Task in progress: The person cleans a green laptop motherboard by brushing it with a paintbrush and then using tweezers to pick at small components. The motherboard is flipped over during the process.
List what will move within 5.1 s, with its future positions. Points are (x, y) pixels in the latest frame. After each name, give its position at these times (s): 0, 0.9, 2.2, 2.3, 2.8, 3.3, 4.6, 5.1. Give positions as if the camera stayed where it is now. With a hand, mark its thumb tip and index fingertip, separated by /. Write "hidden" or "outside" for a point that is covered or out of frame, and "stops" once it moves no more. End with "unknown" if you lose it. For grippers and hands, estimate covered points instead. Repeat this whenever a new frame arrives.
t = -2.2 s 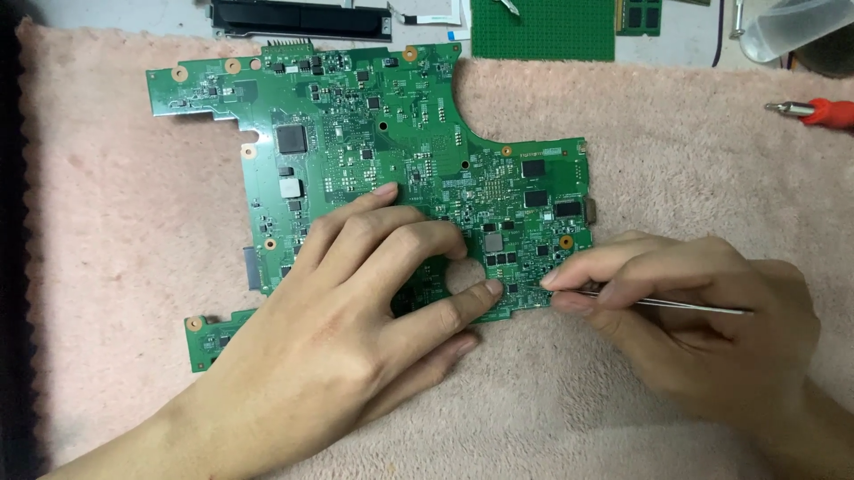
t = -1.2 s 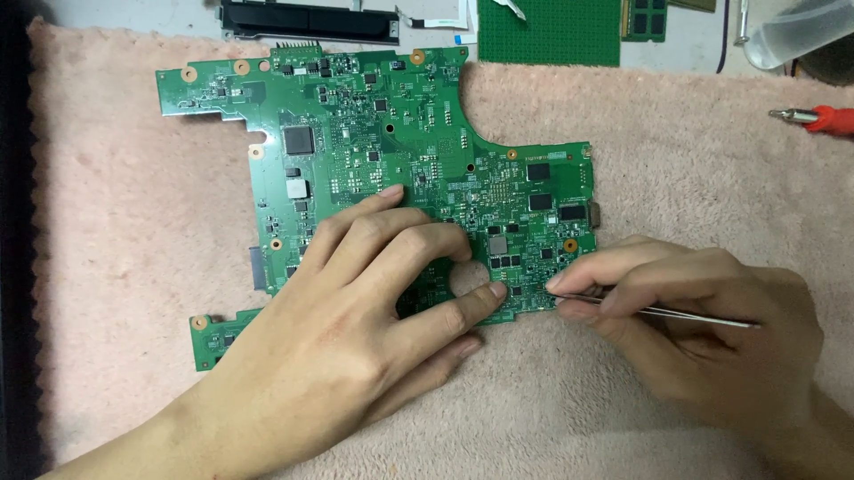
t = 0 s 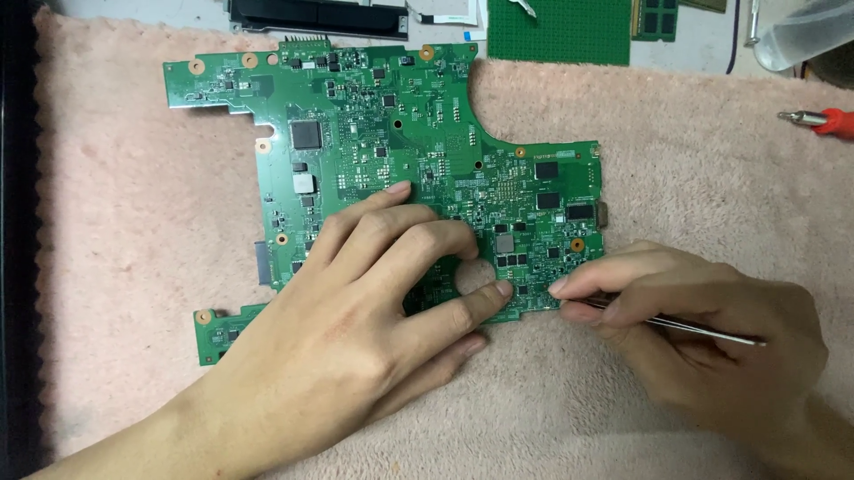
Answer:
metal tweezers: (660, 321) (659, 327) (591, 219) (589, 222) (585, 221) (585, 218) (585, 216) (588, 206)
right hand: (564, 310)/(591, 336) (564, 310)/(586, 336) (568, 246)/(568, 270) (567, 250)/(572, 273) (561, 250)/(547, 271) (556, 256)/(544, 274) (565, 240)/(559, 267) (553, 249)/(553, 260)

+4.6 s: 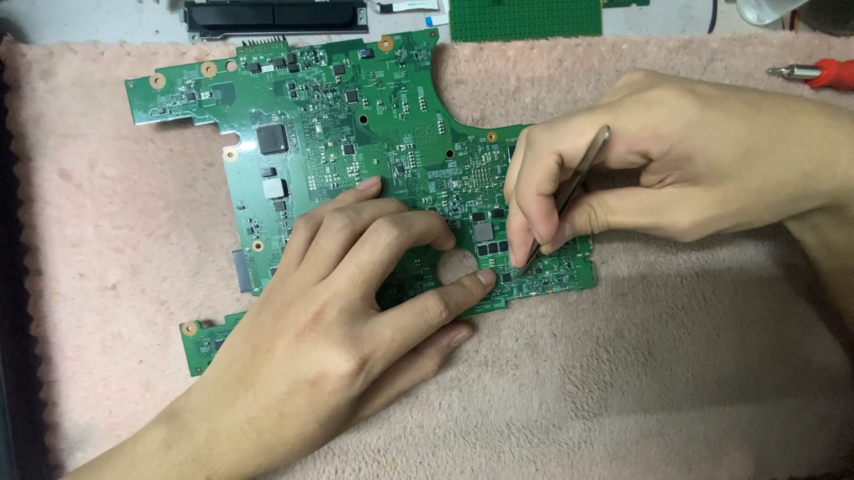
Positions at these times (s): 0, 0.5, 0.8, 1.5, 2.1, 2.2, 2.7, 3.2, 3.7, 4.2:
metal tweezers: (568, 193) (569, 183) (564, 177) (558, 178) (554, 180) (558, 171) (556, 175) (555, 177) (557, 157) (679, 174)
left hand: (471, 325)/(484, 283) (475, 324)/(484, 279) (472, 328)/(484, 280) (473, 328)/(481, 283) (472, 326)/(481, 282) (472, 325)/(481, 282) (472, 326)/(481, 282) (470, 327)/(479, 283) (475, 323)/(481, 280) (447, 344)/(507, 289)
right hand: (550, 221)/(545, 249) (537, 231)/(538, 242) (538, 220)/(527, 232) (535, 203)/(535, 226) (530, 208)/(524, 229) (531, 202)/(531, 221) (532, 207)/(522, 221) (534, 210)/(527, 224) (526, 206)/(529, 206) (631, 231)/(641, 191)

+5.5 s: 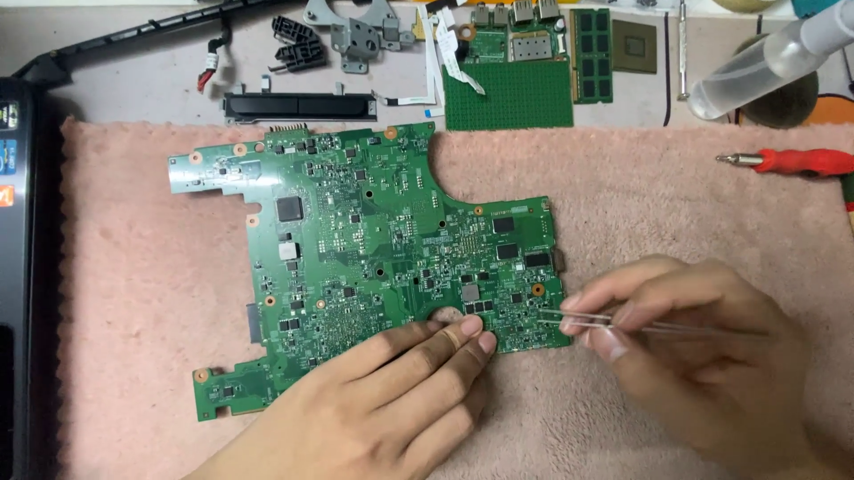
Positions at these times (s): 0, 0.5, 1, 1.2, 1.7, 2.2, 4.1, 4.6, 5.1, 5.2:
metal tweezers: (654, 327) (619, 381) (623, 383) (626, 376) (621, 379) (622, 389) hidden outside outside outside
right hand: (596, 340)/(625, 326) (564, 382)/(571, 376) (561, 381)/(568, 375) (563, 368)/(576, 370) (560, 372)/(571, 375) (561, 372)/(570, 373) outside outside outside outside

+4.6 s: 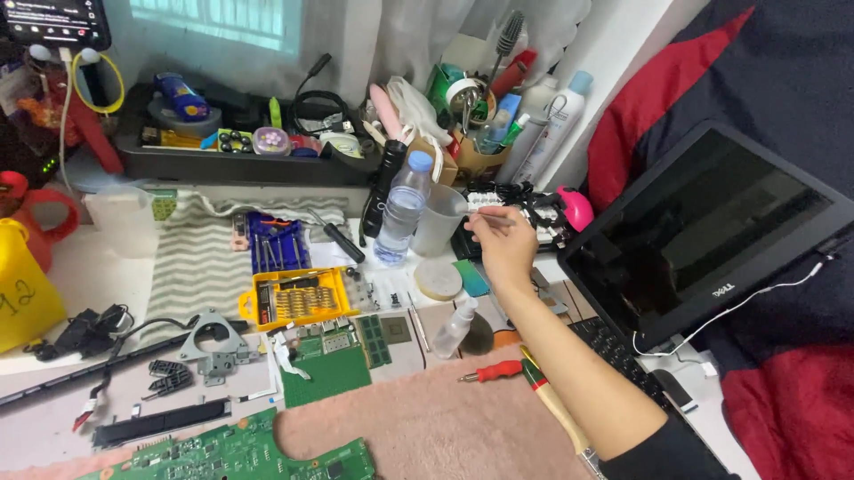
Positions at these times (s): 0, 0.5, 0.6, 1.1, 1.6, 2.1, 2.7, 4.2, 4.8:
metal tweezers: (491, 219) (511, 241) (515, 246) outside outside outside outside outside outside
right hand: (474, 217)/(479, 214) (482, 241)/(485, 234) (483, 249)/(499, 233) outside outside outside outside outside outside

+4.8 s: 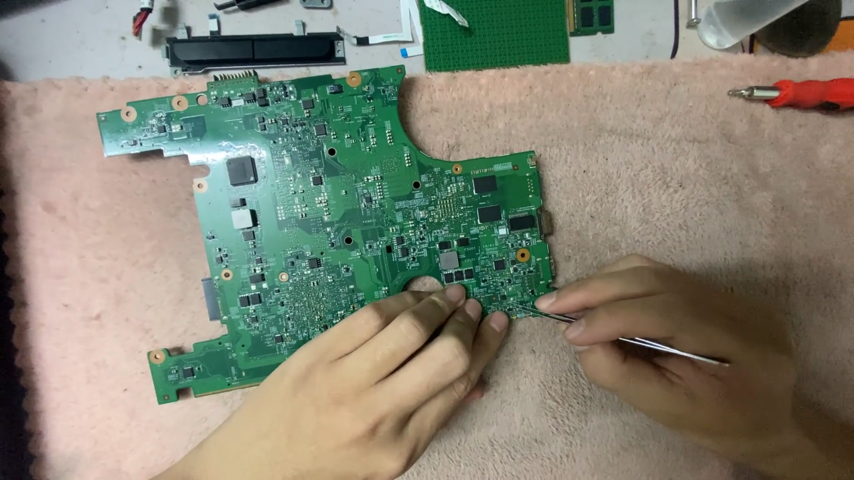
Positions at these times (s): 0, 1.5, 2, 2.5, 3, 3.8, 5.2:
metal tweezers: (631, 340) (626, 310) (618, 293) (621, 298) (614, 303) (641, 290) (648, 293)
left hand: (476, 389)/(500, 316) (471, 378)/(494, 317) (463, 356)/(500, 313) (459, 353)/(501, 312) (465, 358)/(500, 308) (463, 357)/(500, 297) (463, 349)/(500, 298)
right hand: (571, 328)/(574, 335) (571, 325)/(580, 317) (561, 309)/(568, 302) (557, 309)/(565, 308) (555, 306)/(556, 319) (587, 291)/(592, 298) (593, 299)/(591, 307)

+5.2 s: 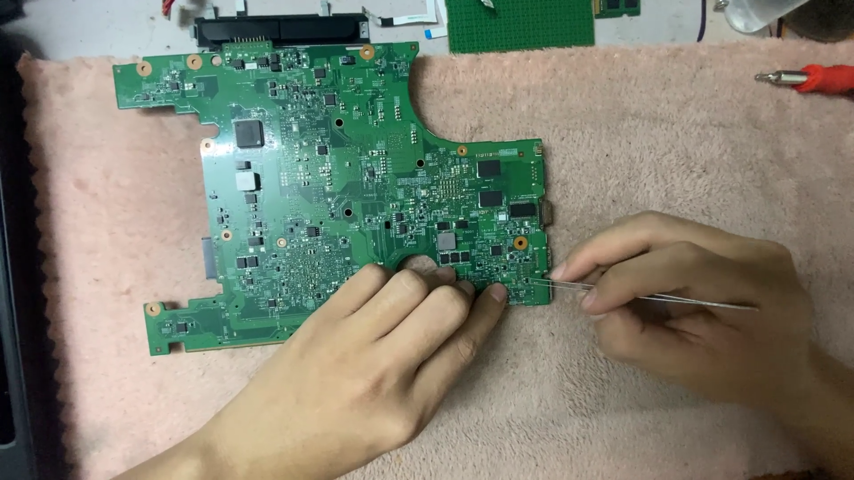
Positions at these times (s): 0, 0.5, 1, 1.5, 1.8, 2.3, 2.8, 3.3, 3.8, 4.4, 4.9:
metal tweezers: (646, 296) (644, 304) (634, 309) (641, 299) (651, 273) (643, 236) (687, 208) (554, 212) (519, 192) (519, 186) (533, 204)
right hand: (590, 298)/(587, 306) (583, 295)/(582, 312) (570, 301)/(574, 317) (578, 292)/(578, 301) (581, 284)/(591, 281) (614, 259)/(642, 213) (616, 233)/(603, 206) (553, 232)/(558, 230) (515, 230)/(509, 218) (517, 222)/(513, 210) (540, 214)/(544, 228)

